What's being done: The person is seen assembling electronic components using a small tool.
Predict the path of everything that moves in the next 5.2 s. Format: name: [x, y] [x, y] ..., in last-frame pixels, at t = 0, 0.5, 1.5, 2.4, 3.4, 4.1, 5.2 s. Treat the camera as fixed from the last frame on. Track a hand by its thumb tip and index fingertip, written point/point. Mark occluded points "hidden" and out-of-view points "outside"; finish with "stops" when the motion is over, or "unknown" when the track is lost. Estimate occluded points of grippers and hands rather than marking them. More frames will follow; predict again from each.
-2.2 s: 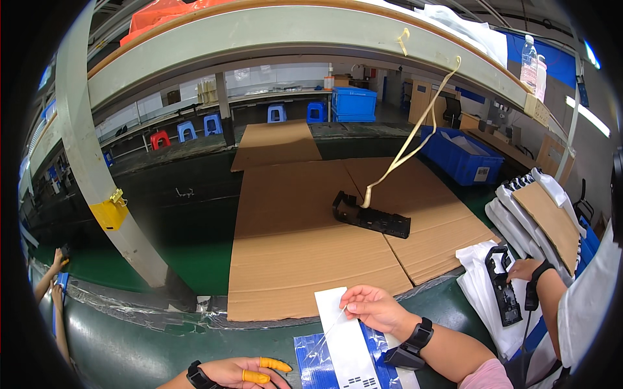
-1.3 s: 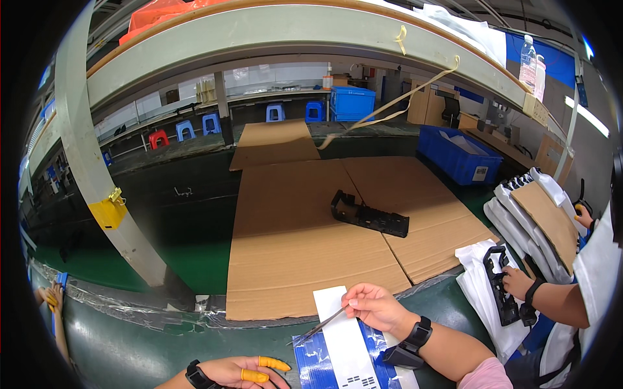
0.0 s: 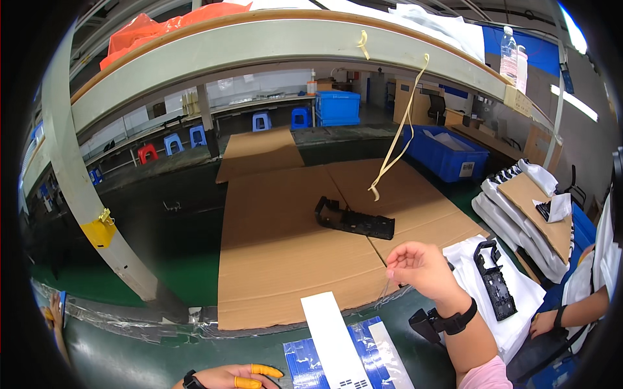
metal tweezers: [387, 285] [385, 283] [411, 268] [410, 292] [391, 352] [392, 358] [360, 367]
black plastic device housing: [354, 221] [354, 221] [356, 219] [271, 324] [277, 331] [290, 335] [300, 338]
left hand: [261, 383]/[280, 377] [258, 378]/[280, 374] [351, 219]/[351, 227] [254, 342]/[258, 316] [266, 348]/[268, 321] [283, 350]/[283, 326] [295, 361]/[292, 331]
right hand: [389, 273]/[389, 263] [376, 297]/[379, 295] [395, 275]/[391, 281] [398, 299]/[390, 295] [371, 358]/[364, 352] [372, 367]/[371, 363] [347, 374]/[343, 363]

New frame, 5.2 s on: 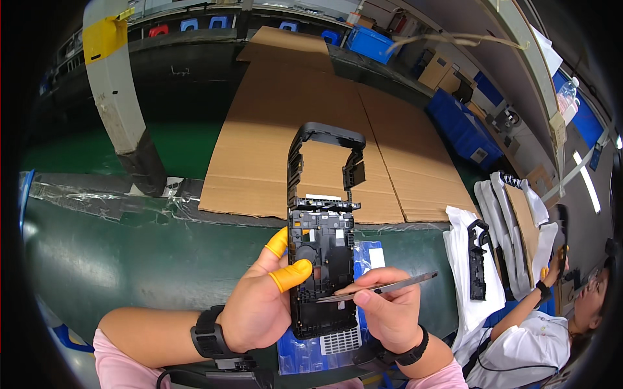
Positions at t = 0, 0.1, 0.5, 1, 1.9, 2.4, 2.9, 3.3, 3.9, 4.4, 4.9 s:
metal tweezers: [378, 290] [377, 290] [376, 289] [414, 278] [423, 283] [380, 275] [380, 279] [378, 279] [402, 263] [413, 243] [401, 235]
black plastic device housing: [322, 233] [322, 234] [319, 235] [302, 210] [308, 220] [327, 245] [328, 247] [326, 246] [325, 244] [282, 197] hidden
left hand: [308, 264]/[307, 224] [308, 267]/[306, 225] [312, 277]/[306, 225] [306, 277]/[288, 200] [289, 230]/[298, 207] [310, 259]/[315, 235] [310, 264]/[316, 238] [309, 262]/[316, 237] [308, 261]/[312, 234] [264, 201]/[274, 182] [252, 173]/[247, 144]
right hand: [358, 296]/[358, 280] [357, 296]/[357, 280] [353, 295]/[352, 278] [393, 283]/[393, 271] [406, 288]/[406, 274] [361, 278]/[363, 264] [360, 282]/[361, 269] [359, 281]/[360, 269] [394, 260]/[393, 250] [401, 235]/[400, 229] [385, 230]/[385, 225]

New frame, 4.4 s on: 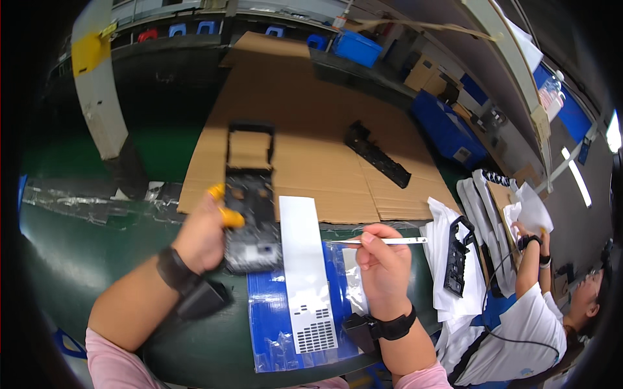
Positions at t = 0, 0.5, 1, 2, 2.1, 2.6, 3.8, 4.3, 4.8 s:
metal tweezers: [381, 241] [369, 234] [359, 229] [345, 247] [348, 250] [351, 301] [348, 294] stops
black plastic device housing: [376, 156] [376, 156] [376, 156] [290, 202] [281, 207] [260, 226] [292, 241] stops
left hand: [233, 204]/[242, 185] [222, 178]/[218, 149] [311, 160]/[315, 151] [267, 186]/[276, 178] [252, 199]/[262, 188] [231, 226]/[243, 210] [276, 266]/[274, 233] [277, 267]/[274, 234] unknown
right hand: [368, 234]/[367, 228] [352, 230]/[352, 225] [345, 225]/[343, 226] [326, 260]/[326, 254] [328, 266]/[328, 259] [328, 302]/[327, 297] [326, 297]/[323, 280] stops

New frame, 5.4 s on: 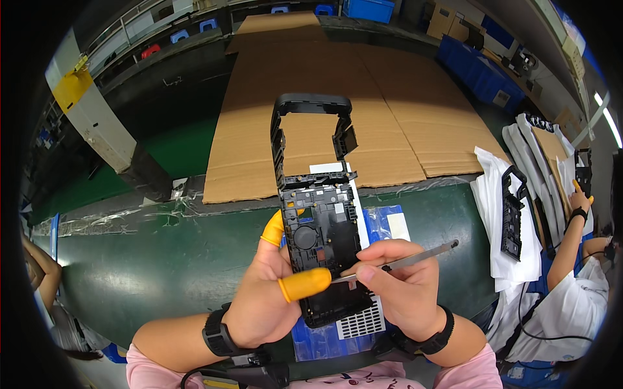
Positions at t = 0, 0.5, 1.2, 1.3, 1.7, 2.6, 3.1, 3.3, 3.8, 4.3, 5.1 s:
metal tweezers: [391, 265] [421, 251] [401, 276] [417, 274] [386, 247] [385, 252] [416, 221] [417, 219] [409, 222] hidden hidden
black plastic device housing: [319, 213] [275, 183] [283, 200] [289, 202] [318, 222] [320, 222] [310, 193] [217, 103] [86, 164] stops
left hand: [324, 268]/[306, 206] [286, 246]/[257, 173] [268, 209]/[281, 183] [274, 211]/[289, 185] [291, 232]/[309, 209] [294, 235]/[310, 212] [296, 215]/[290, 174] [213, 116]/[208, 96] [260, 216]/[263, 196] [265, 222]/[279, 212] [280, 222]/[290, 209]
right hand: [364, 274]/[360, 253] [394, 259]/[394, 248] [377, 283]/[373, 273] [387, 280]/[383, 263] [360, 256]/[355, 237] [356, 260]/[352, 241] [397, 218]/[391, 207] [399, 215]/[392, 206] [388, 220]/[386, 214] [525, 327]/[476, 346] unknown

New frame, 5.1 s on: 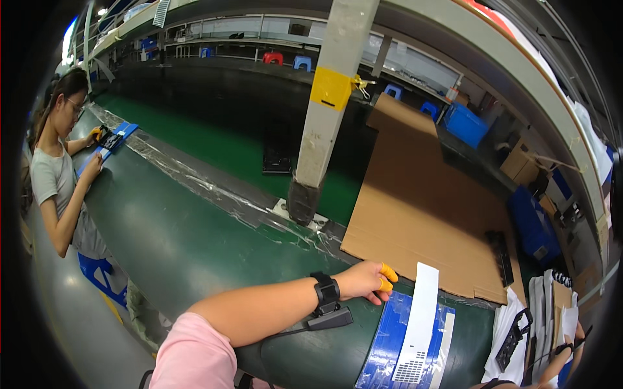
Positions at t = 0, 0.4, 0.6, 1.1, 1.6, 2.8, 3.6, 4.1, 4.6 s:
left hand: [390, 285]/[394, 280] [382, 285]/[387, 279] [388, 289]/[393, 285] [381, 283]/[386, 278] [383, 277]/[387, 274] [374, 282]/[383, 278] [358, 258]/[377, 279] unknown

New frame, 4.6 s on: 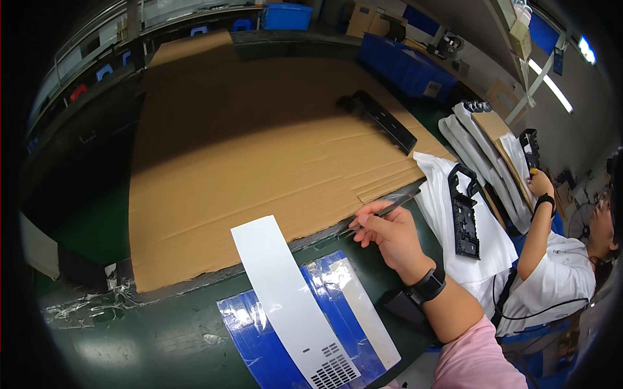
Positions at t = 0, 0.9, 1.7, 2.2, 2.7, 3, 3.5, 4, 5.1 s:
metal tweezers: [381, 214] [377, 215] [318, 291] [327, 333] [342, 320] [371, 331] [360, 314] [364, 313] [324, 345]
black plastic device housing: [531, 156] [531, 156] [344, 254] outside [165, 361] [178, 358] [185, 348] [187, 343] [222, 305]
right hand: [364, 217]/[360, 213] [361, 221]/[355, 219] [337, 270]/[338, 265] [334, 338]/[329, 313] [345, 314]/[336, 307] [367, 317]/[343, 330] [350, 317]/[342, 310] [352, 317]/[345, 309] [315, 350]/[306, 330]

